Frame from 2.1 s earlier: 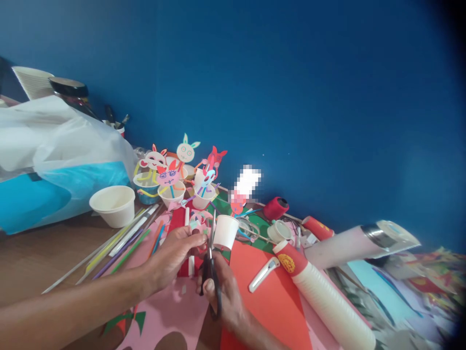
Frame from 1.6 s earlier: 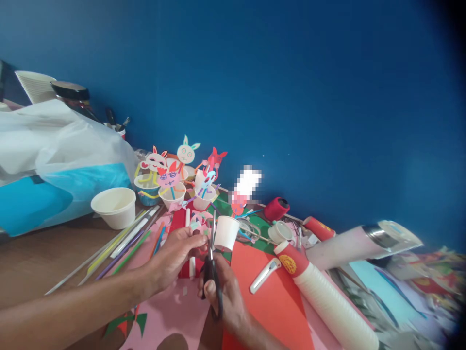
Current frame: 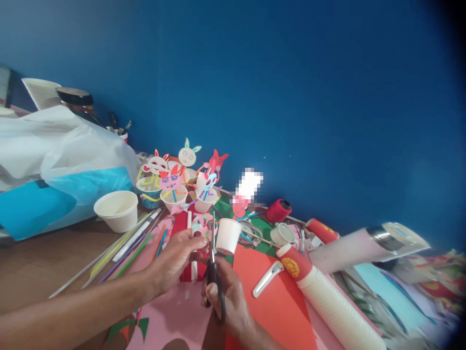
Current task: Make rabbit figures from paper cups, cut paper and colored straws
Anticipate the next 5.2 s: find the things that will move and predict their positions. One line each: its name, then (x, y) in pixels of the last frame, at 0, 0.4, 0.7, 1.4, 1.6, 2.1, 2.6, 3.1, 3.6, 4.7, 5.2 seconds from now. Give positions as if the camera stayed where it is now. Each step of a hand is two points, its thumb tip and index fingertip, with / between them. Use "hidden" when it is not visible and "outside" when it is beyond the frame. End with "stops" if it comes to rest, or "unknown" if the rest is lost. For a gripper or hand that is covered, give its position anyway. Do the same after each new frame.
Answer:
right hand: (210, 286)/(203, 268) (211, 288)/(203, 268) (210, 288)/(203, 269) (210, 287)/(203, 267) (210, 286)/(202, 267) (210, 288)/(202, 267) (209, 289)/(201, 269) (207, 291)/(200, 268) (206, 295)/(201, 269) (209, 291)/(201, 269) (208, 290)/(201, 268)

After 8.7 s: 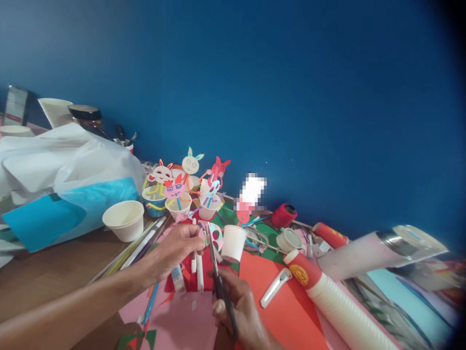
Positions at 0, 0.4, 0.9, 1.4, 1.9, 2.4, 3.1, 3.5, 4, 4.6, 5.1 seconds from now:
small pink paper cutout: (208, 235) (209, 236) (210, 234) (209, 235) (210, 236) (211, 236) (210, 237) (209, 238) (207, 238) (209, 243) (208, 245)
left hand: (206, 243)/(203, 248) (205, 246)/(204, 249) (211, 241)/(213, 248) (209, 243)/(207, 248) (209, 241)/(205, 248) (212, 243)/(208, 249) (210, 244)/(209, 249) (209, 245)/(208, 249) (206, 244)/(202, 249) (208, 251)/(201, 254) (207, 254)/(201, 256)

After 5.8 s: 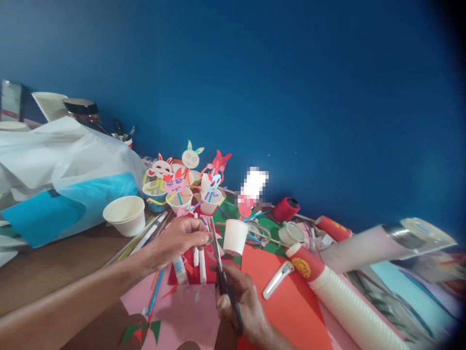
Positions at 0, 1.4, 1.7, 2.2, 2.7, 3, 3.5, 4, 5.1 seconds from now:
left hand: (211, 235)/(206, 243) (210, 244)/(206, 247) (210, 245)/(206, 247) (210, 238)/(206, 243) (208, 244)/(204, 250) (207, 246)/(204, 251) (213, 241)/(210, 247) (208, 239)/(207, 242) (205, 248)/(205, 251)

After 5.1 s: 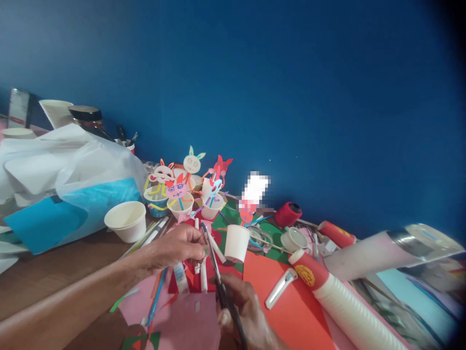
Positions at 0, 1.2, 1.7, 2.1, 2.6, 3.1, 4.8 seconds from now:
black-handled scissors: (219, 282) (221, 279) (219, 281) (216, 285) (201, 307) (230, 299) hidden
small pink paper cutout: (205, 250) (207, 246) (204, 246) (200, 225) (198, 212) (202, 215) (213, 246)
left hand: (207, 256)/(206, 258) (207, 250)/(206, 254) (208, 251)/(206, 254) (202, 229)/(201, 236) (198, 214)/(197, 228) (202, 219)/(199, 228) (218, 248)/(212, 256)
right hand: (220, 320)/(208, 286) (219, 321)/(209, 283) (217, 316)/(209, 282) (204, 323)/(205, 282) (227, 313)/(220, 308) (257, 324)/(237, 311) unknown

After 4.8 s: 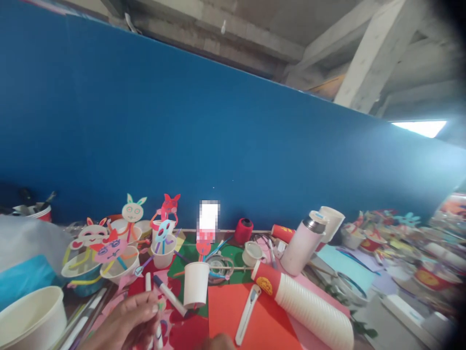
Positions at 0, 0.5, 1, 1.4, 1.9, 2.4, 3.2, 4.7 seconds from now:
black-handled scissors: hidden hidden hidden outside outside outside (191, 303) (165, 339)
small pink paper cutout: (157, 304) (166, 310) (175, 316) (181, 320) (159, 296) (152, 287) (146, 284) (160, 309)

